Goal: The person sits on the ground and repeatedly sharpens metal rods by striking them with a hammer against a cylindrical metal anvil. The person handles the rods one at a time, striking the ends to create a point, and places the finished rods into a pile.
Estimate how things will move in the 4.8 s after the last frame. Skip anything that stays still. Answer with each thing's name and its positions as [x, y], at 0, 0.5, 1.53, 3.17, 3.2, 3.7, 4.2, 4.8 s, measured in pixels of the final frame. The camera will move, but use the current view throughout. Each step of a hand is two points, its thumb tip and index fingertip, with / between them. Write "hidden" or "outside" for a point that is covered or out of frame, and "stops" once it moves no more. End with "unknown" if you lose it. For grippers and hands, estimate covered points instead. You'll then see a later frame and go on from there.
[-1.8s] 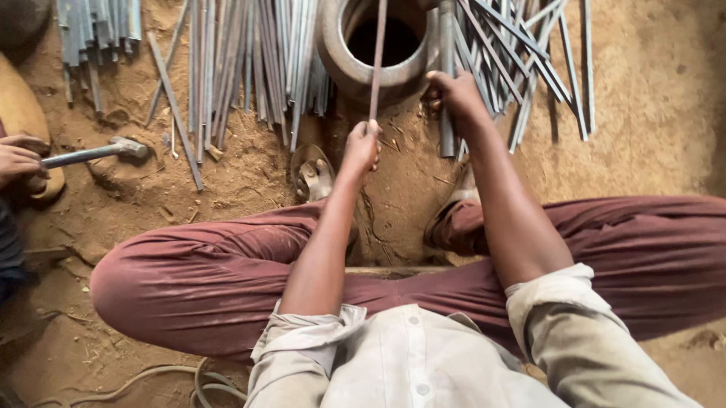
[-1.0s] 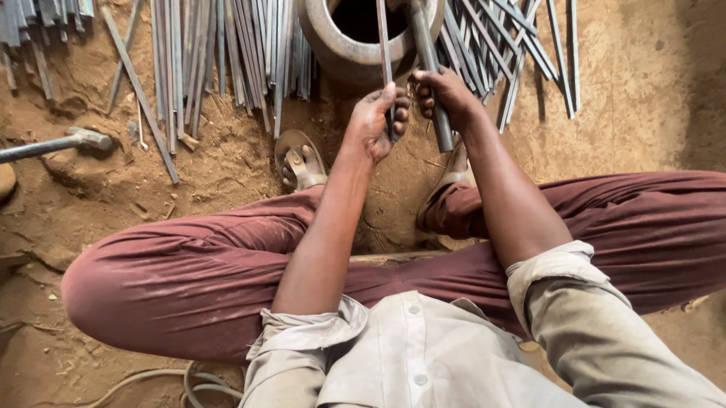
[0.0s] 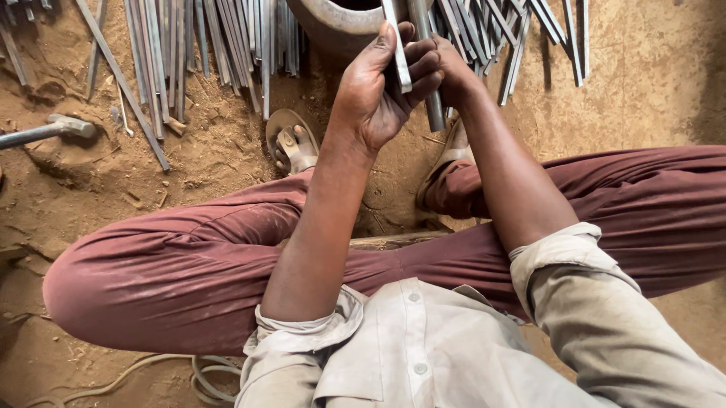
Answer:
thin square metal rod: [392, 27] [379, 32] [372, 41] [375, 34] [376, 35] [370, 30] [372, 35] [369, 39]
metal-handled hammer: [422, 27] [424, 34] hidden [454, 26] [454, 26] [455, 27] stops
left hand: [376, 29]/[406, 27] [378, 49]/[392, 52] [377, 89]/[379, 96] [382, 61]/[390, 69] [383, 60]/[391, 68] [379, 55]/[381, 62] [375, 60]/[383, 65] [379, 81]/[387, 94]
right hand: [423, 36]/[413, 41] [407, 48]/[412, 38] unknown

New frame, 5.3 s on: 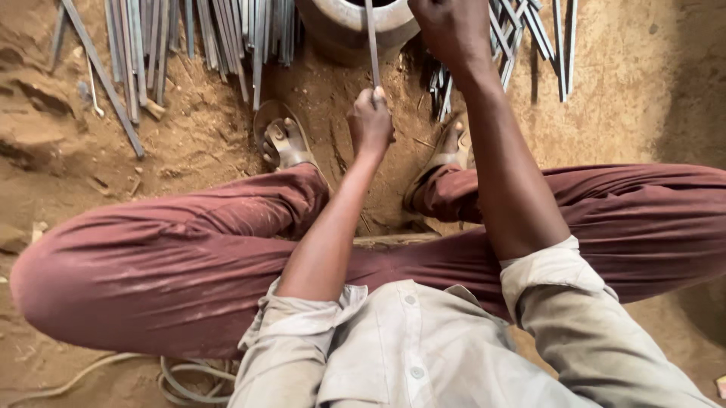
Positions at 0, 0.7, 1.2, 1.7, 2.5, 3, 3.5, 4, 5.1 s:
thin square metal rod: [372, 39] [374, 23] [400, 24] [392, 34] [375, 33] [370, 34] [382, 24] [373, 22] [408, 55]
metal-handled hammer: [465, 25] [465, 5] [463, 20] [463, 26] [463, 25] [463, 24] [459, 30] [459, 28] [457, 36]
left hand: [379, 95]/[387, 104] [379, 80]/[386, 95] [405, 27]/[416, 32] [405, 54]/[404, 63] [386, 74]/[384, 82] [369, 51]/[379, 31] [382, 38]/[391, 24] [374, 49]/[390, 63] [405, 46]/[431, 55]
right hand: [422, 5]/[421, 12] outside [452, 30]/[462, 11] [448, 37]/[457, 20] [457, 0]/outside [445, 42]/[460, 24] [446, 52]/[460, 31] [444, 51]/[459, 25] [443, 47]/[457, 23]

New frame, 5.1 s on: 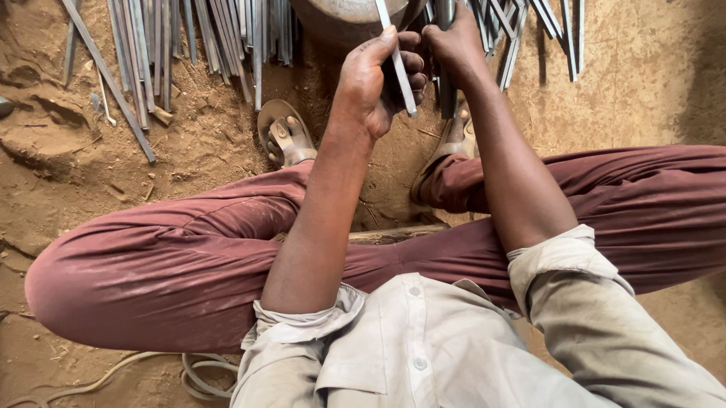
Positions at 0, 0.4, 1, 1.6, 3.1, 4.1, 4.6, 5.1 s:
thin square metal rod: [391, 39] [384, 51] [377, 54] [369, 43] [381, 44] [399, 29] [406, 32] [403, 35]
metal-handled hammer: [445, 20] [446, 23] [450, 31] hidden hidden [447, 2] [447, 16] [443, 32]
left hand: [388, 30]/[415, 37] [393, 69]/[408, 74] [384, 86]/[391, 94] [368, 75]/[383, 103] [366, 74]/[388, 97] [403, 40]/[419, 38] [410, 34]/[424, 33] [397, 26]/[410, 15]
right hand: [431, 32]/[444, 7] [431, 33]/[443, 8] [428, 33]/[437, 25] outside unknown

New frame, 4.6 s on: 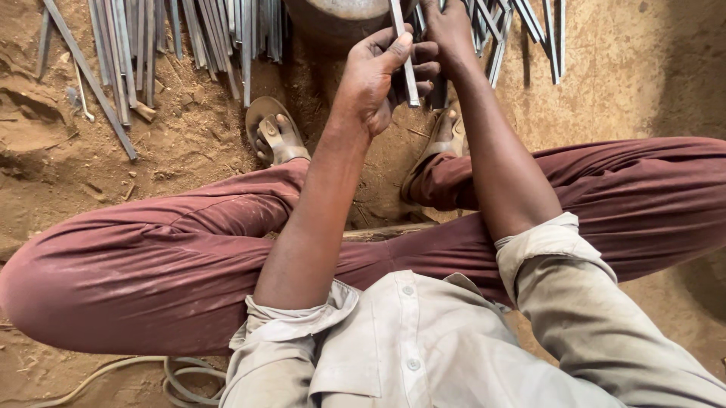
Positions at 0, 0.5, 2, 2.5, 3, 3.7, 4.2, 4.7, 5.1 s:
thin square metal rod: [400, 29] [398, 32] [353, 15] [375, 17] [384, 17] [377, 27] [377, 7] [381, 3] outside
metal-handled hammer: [440, 14] [436, 30] hidden [454, 9] [455, 11] outside outside outside outside
left hand: [405, 32]/[418, 30] [392, 23]/[404, 12] [355, 41]/[348, 44] [372, 19]/[386, 20] [386, 14]/[395, 17] [386, 104]/[383, 104] [387, 108]/[385, 113] [386, 108]/[382, 115] [380, 106]/[378, 119]
right hand: outside/[435, 3] outside/[431, 15] outside outside [442, 3]/[446, 16] outside/[439, 8] outside outside outside

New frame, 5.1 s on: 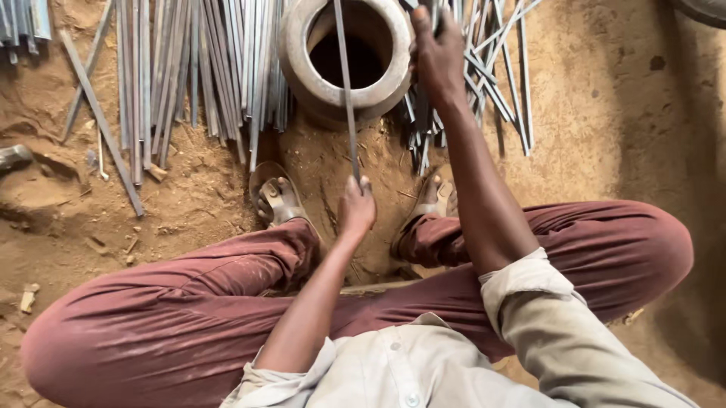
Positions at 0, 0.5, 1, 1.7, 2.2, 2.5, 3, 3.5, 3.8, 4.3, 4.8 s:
thin square metal rod: [347, 91] [348, 81] [355, 87] [365, 103] [352, 85] [350, 80] [356, 95] [363, 98] [365, 101] [357, 99] [356, 82]
metal-handled hammer: [431, 29] [375, 14] [437, 9] outside [397, 24] [409, 37] [411, 53] [410, 56] [409, 58] [414, 56] [432, 17]
left hand: [364, 178]/[362, 189] [359, 171]/[365, 196] [361, 169]/[363, 185] [367, 175]/[369, 194] [359, 169]/[359, 181] [360, 164]/[364, 181] [359, 158]/[371, 177] [360, 138]/[399, 140] [367, 148]/[387, 145] [368, 173]/[369, 180] [359, 168]/[365, 186]
right hand: [420, 13]/[415, 27] [372, 28]/[380, 33] outside/[417, 3] [420, 3]/[413, 11] [393, 47]/[397, 56] [402, 61]/[414, 66] [403, 75]/[412, 87] [401, 74]/[411, 82] [400, 73]/[412, 79] [399, 74]/[406, 76] outside

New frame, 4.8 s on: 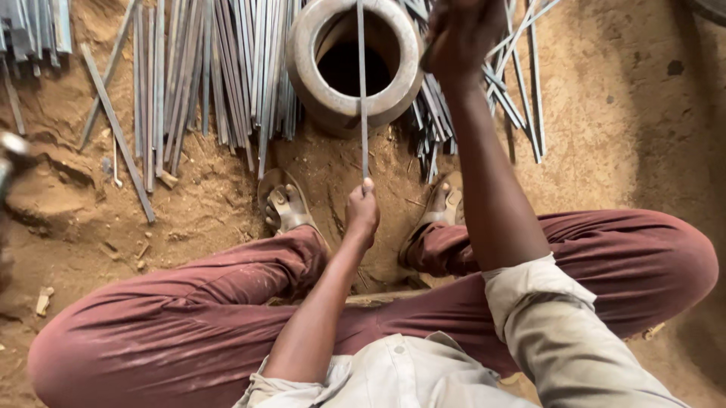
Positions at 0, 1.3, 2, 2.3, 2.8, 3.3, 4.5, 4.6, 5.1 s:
thin square metal rod: [363, 91] [365, 118] [355, 108] [357, 116] [347, 106] [353, 96] [325, 60] [332, 80] [337, 71]
metal-handled hammer: [440, 29] [419, 63] [420, 69] [421, 70] [448, 60] [589, 57] [496, 138] [508, 171] [455, 129]
left hand: [366, 178]/[372, 195] [363, 148]/[378, 152] [363, 168]/[371, 173] [357, 171]/[363, 176] [347, 149]/[360, 144] [375, 99]/[361, 49] [342, 139]/[340, 149] [346, 143]/[348, 154] [350, 152]/[352, 159]
right hand: outside/[445, 10] [409, 76]/[419, 86] [410, 76]/[411, 88] [412, 77]/[422, 78] [449, 45]/[438, 68] outside/[604, 12] [502, 61]/[494, 80] [497, 82]/[492, 100] [436, 144]/[448, 163]

